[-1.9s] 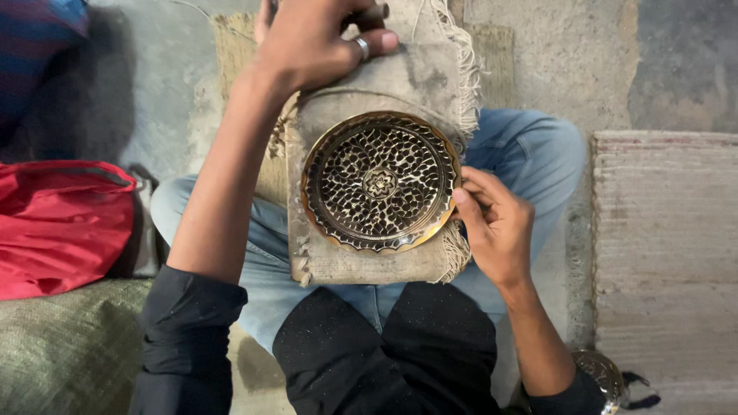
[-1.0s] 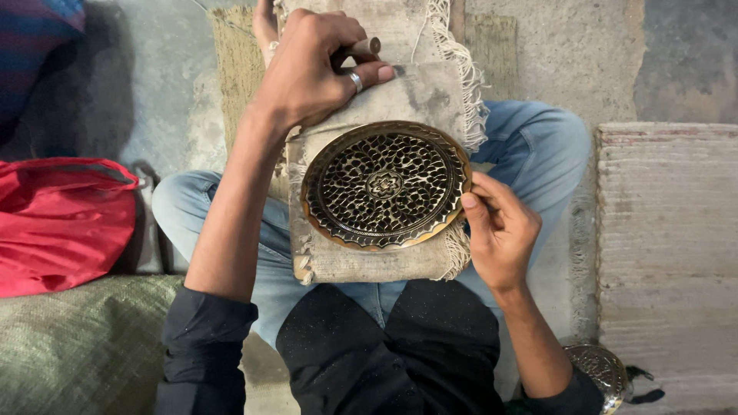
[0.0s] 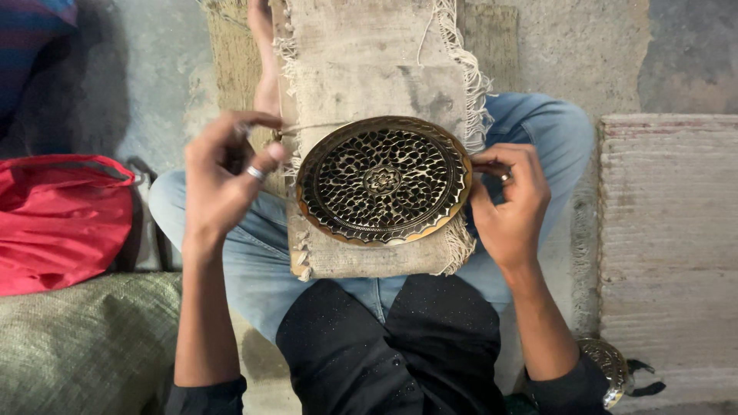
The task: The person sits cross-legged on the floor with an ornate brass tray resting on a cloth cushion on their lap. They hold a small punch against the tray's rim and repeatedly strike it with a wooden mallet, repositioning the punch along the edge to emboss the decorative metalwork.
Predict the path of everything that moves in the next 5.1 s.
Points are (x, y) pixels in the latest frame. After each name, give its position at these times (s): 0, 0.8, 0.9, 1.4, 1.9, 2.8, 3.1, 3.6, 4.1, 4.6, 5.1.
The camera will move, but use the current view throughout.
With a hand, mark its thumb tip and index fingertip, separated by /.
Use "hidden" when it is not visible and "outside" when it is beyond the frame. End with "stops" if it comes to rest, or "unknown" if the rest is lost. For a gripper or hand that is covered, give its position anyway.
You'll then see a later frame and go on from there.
small metal punch: (241, 134) (292, 105) (307, 114) (241, 145) (251, 132) (269, 67) (272, 65) (252, 67) (229, 70) (201, 73) (274, 168)
knotted white rope: (329, 124) (373, 95) (374, 97) (388, 151) (388, 161) (388, 162) (386, 164) (390, 159) (391, 155) (389, 156) (396, 152)
left hand: (284, 149)/(274, 125) (328, 103)/(311, 94) (333, 107)/(317, 93) (274, 158)/(257, 139) (282, 136)/(278, 125) (281, 48)/(282, 38) (286, 53)/(284, 49) (291, 80)/(297, 71) (292, 69)/(296, 69) (230, 46)/(215, 53) (300, 181)/(292, 137)
right hand: (466, 171)/(482, 158) (470, 151)/(476, 136) (468, 155)/(475, 139) (514, 142)/(523, 133) (491, 138)/(491, 135) (454, 141)/(475, 120) (450, 137)/(472, 117) (449, 132)/(469, 112) (450, 135)/(467, 111) (450, 142)/(472, 124) (504, 158)/(505, 147)

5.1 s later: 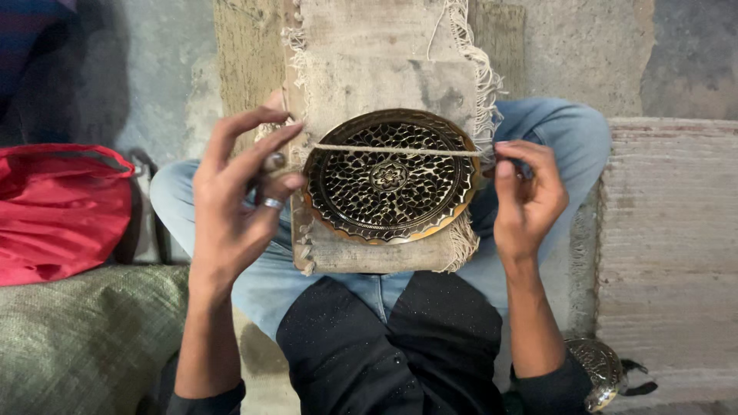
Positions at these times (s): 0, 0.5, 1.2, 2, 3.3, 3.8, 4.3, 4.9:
small metal punch: (272, 163) (285, 171) (323, 201) (416, 225) (406, 226) (398, 228) stops
wooden mallet stick with red mark: hidden hidden hidden hidden (476, 262) (496, 270) (502, 266) (474, 277)
left hand: (298, 176)/(291, 132) (294, 176)/(297, 138) (344, 231)/(340, 206) (394, 237)/(406, 220) (375, 238)/(412, 219) (370, 239)/(404, 221) stops
right hand: (502, 158)/(503, 148) (478, 166)/(484, 150) (546, 265)/(562, 236) (550, 249)/(544, 231) (464, 297)/(493, 277) (478, 289)/(507, 274) (476, 304)/(497, 294) (473, 310)/(502, 292)

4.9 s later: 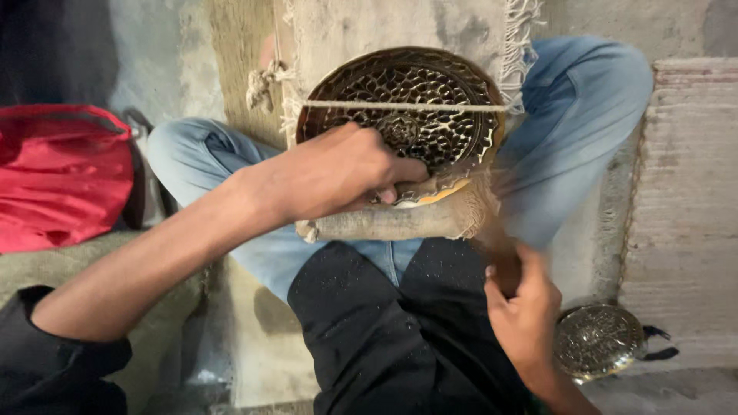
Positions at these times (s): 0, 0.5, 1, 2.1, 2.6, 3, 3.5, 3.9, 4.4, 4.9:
wooden mallet stick with red mark: (494, 236) (486, 227) (553, 229) (565, 228) (507, 220) (540, 221) (494, 226) (518, 224) (482, 224) (494, 231)
left hand: (393, 197)/(423, 181) (392, 198)/(425, 183) (393, 198)/(427, 183) (364, 203)/(413, 182) (366, 202)/(418, 179) (368, 202)/(414, 177) (369, 196)/(415, 180) (377, 199)/(422, 179) (379, 197)/(417, 182) (365, 198)/(410, 182)
right hand: (492, 268)/(522, 251) (491, 272)/(517, 250) (494, 265)/(528, 256) (508, 263)/(537, 241) (497, 257)/(529, 219) (499, 252)/(538, 224) (494, 258)/(523, 230) (498, 253)/(537, 224) (495, 263)/(515, 227) (500, 265)/(518, 238)

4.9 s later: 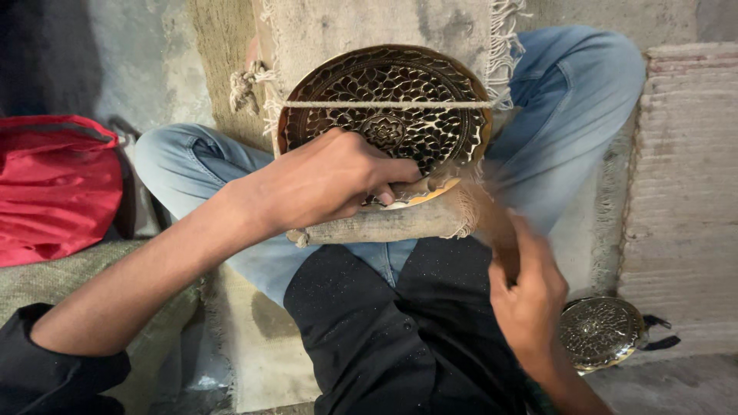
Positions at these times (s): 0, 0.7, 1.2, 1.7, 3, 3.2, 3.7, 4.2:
wooden mallet stick with red mark: (491, 224) (503, 211) (535, 211) (540, 208) (488, 211) (486, 210) (539, 209) (491, 211)
right hand: (499, 257)/(515, 230) (497, 244)/(534, 207) (503, 238)/(549, 204) (504, 242)/(542, 219) (501, 249)/(523, 208) (501, 249)/(520, 206) (501, 243)/(532, 217) (505, 248)/(529, 207)

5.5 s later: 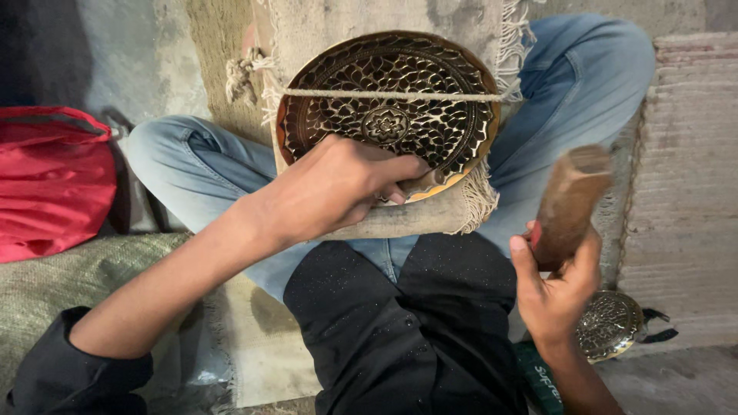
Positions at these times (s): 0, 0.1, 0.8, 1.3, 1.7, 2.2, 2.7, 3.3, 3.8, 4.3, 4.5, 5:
wooden mallet stick with red mark: (568, 207) (545, 205) (509, 196) (513, 195) (495, 202) (538, 207) (567, 192) (611, 188) (524, 201) (546, 198) (524, 194) (574, 199)
right hand: (517, 238)/(560, 212) (515, 234)/(565, 201) (510, 224)/(541, 184) (509, 227)/(529, 190) (512, 243)/(528, 193) (513, 232)/(560, 197) (505, 232)/(541, 208) (523, 231)/(565, 211) (514, 225)/(561, 182) (512, 227)/(553, 193) (512, 228)/(543, 190) (513, 221)/(555, 194)

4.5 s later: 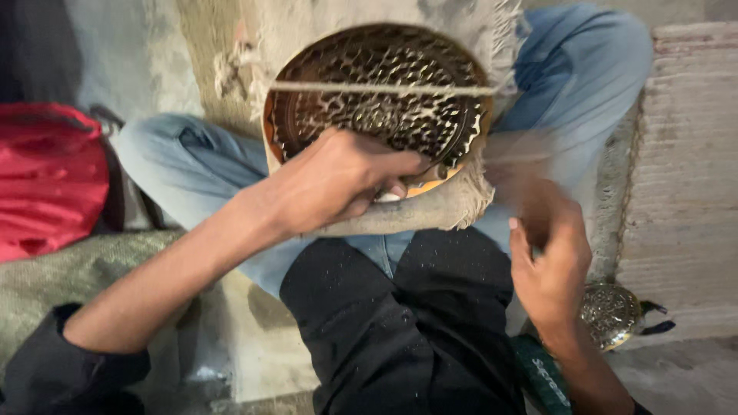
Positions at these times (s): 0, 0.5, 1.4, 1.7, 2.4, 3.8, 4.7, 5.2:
wooden mallet stick with red mark: (525, 188) (576, 192) (511, 198) (645, 198) (587, 167) (516, 175) (597, 183) (649, 185)
right hand: (513, 222)/(544, 183) (515, 214)/(556, 187) (511, 226)/(545, 185) (543, 219)/(604, 186) (535, 202)/(577, 172) (517, 198)/(535, 154) (526, 202)/(542, 192) (541, 195)/(605, 155)

